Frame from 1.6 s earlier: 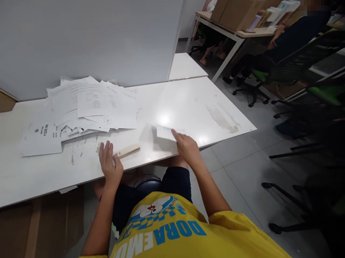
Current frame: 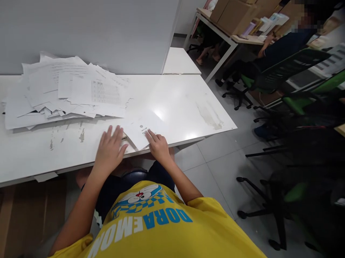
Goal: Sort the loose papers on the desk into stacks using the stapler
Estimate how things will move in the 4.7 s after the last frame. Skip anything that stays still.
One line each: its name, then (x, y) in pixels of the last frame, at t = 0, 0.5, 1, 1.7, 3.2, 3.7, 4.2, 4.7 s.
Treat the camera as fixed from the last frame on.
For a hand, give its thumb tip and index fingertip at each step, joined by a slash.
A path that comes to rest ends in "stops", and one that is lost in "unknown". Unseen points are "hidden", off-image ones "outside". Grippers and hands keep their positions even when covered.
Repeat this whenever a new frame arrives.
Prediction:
folded payment receipt with bold amount: (144, 130) (145, 134) (147, 133) (148, 134) (101, 99) (106, 101) (106, 97) (106, 97)
folded sheet with signature blocks: hidden hidden hidden hidden hidden hidden (92, 147) (149, 136)
left hand: (127, 144)/(124, 129) (120, 144)/(117, 130) (128, 143)/(127, 136) (126, 143)/(128, 136) unknown
right hand: (151, 141)/(144, 135) (144, 150)/(139, 141) (133, 144)/(129, 135) (131, 150)/(126, 144) (115, 111)/(112, 113) (116, 110)/(113, 110) (127, 148)/(123, 125) (174, 135)/(176, 136)

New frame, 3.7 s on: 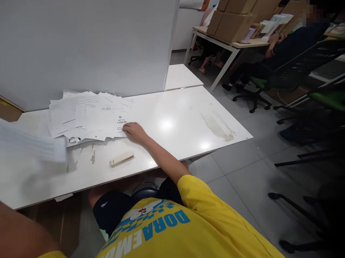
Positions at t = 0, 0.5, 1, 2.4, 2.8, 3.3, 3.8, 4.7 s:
folded sheet with signature blocks: hidden (101, 173) (155, 155) (159, 151) (154, 153) (154, 157) (152, 158) (158, 157)
right hand: (125, 130)/(121, 131) (131, 173)/(128, 149) (180, 153)/(183, 152) (159, 168)/(155, 157) (157, 170)/(149, 165) (161, 173)/(150, 169) (156, 175)/(148, 168) (162, 176)/(155, 168)

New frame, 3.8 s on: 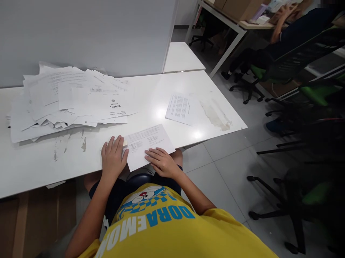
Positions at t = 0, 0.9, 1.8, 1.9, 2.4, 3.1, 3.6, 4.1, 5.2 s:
folded sheet with signature blocks: (148, 146) (154, 146) (47, 104) (51, 108) (56, 109) stops
folded sheet with dense paragraph: (182, 109) (182, 109) (182, 126) (179, 128) (149, 140) (146, 142) (149, 142) (143, 144) (115, 87)
left hand: (126, 149)/(124, 137) (126, 159)/(129, 152) (48, 116)/(11, 107) (60, 130)/(16, 132) (125, 155)/(126, 143) (122, 153)/(126, 141) (123, 154)/(127, 140) (121, 156)/(126, 141) (63, 151)/(71, 141)
right hand: (152, 164)/(144, 157) (157, 164)/(150, 156) (181, 144)/(182, 134) (177, 147)/(181, 137) (151, 155)/(144, 148) (139, 162)/(137, 150) (137, 161)/(133, 153) (139, 131)/(135, 133) (105, 107)/(102, 95)

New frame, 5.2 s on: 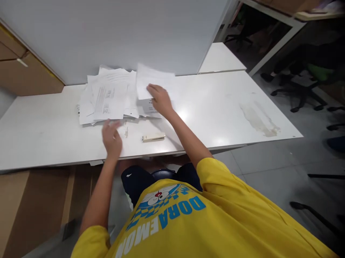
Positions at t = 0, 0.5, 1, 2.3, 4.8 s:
folded sheet with dense paragraph: (156, 82) (152, 90) stops
folded sheet with sparse print: hidden (85, 100) (73, 35) (180, 136) hidden
left hand: (114, 131)/(119, 125) (84, 101)/(84, 112) (117, 84)/(112, 88) (162, 144)/(162, 132) (169, 119)/(162, 121)
right hand: (148, 99)/(145, 88) (164, 133)/(162, 122) (189, 135)/(183, 128) (200, 145)/(200, 154) (162, 142)/(162, 122)

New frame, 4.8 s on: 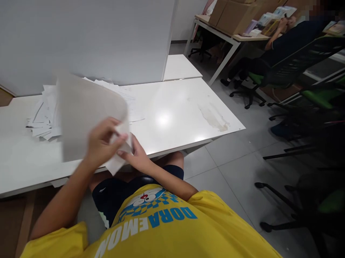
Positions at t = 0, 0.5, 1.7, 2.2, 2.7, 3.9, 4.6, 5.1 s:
cream stapler: hidden (119, 145) (119, 145) (121, 147) (121, 148) hidden (126, 144) (126, 144)
folded sheet with signature blocks: (73, 113) (73, 113) (73, 113) (73, 113) (72, 113) (151, 142) (157, 145) (154, 147)
large blank white sheet: (91, 117) (161, 140) (162, 146) (165, 144) hidden (135, 115) stops
left hand: (119, 131)/(115, 133) (139, 155)/(143, 150) (128, 155)/(131, 142) (123, 157)/(132, 143) (93, 141)/(86, 129) (126, 148)/(140, 148) (120, 149)/(128, 142) (123, 153)/(129, 143)
right hand: (118, 154)/(121, 133) (175, 148)/(175, 142) (173, 155)/(177, 149) (175, 153)/(177, 148) unknown

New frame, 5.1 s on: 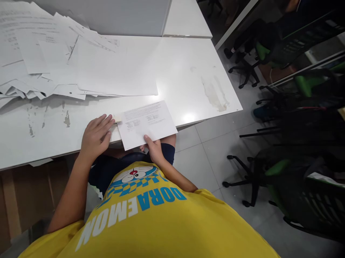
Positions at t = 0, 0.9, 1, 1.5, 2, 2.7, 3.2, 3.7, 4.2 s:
cream stapler: (112, 121) (110, 122) (108, 123) (101, 129) (101, 129) (107, 126) (110, 125) (111, 124) (109, 126)
folded sheet with signature blocks: (146, 125) (147, 107) (143, 93) (118, 67) stops
folded sheet with spaced text lines: (19, 39) (19, 39) (19, 39) (19, 39) (70, 76) (132, 121) (147, 129) (146, 125) (147, 124)
left hand: (110, 133)/(116, 120) (107, 134)/(113, 120) (108, 134)/(113, 120) (13, 91)/(20, 89) unknown
right hand: (143, 135)/(143, 140) (149, 115)/(146, 122) (139, 100)/(137, 108) (107, 99)/(109, 108) (139, 106)/(136, 108) (136, 138)/(132, 146) (144, 139)/(145, 146) (146, 137)/(148, 146) (147, 135)/(146, 139)

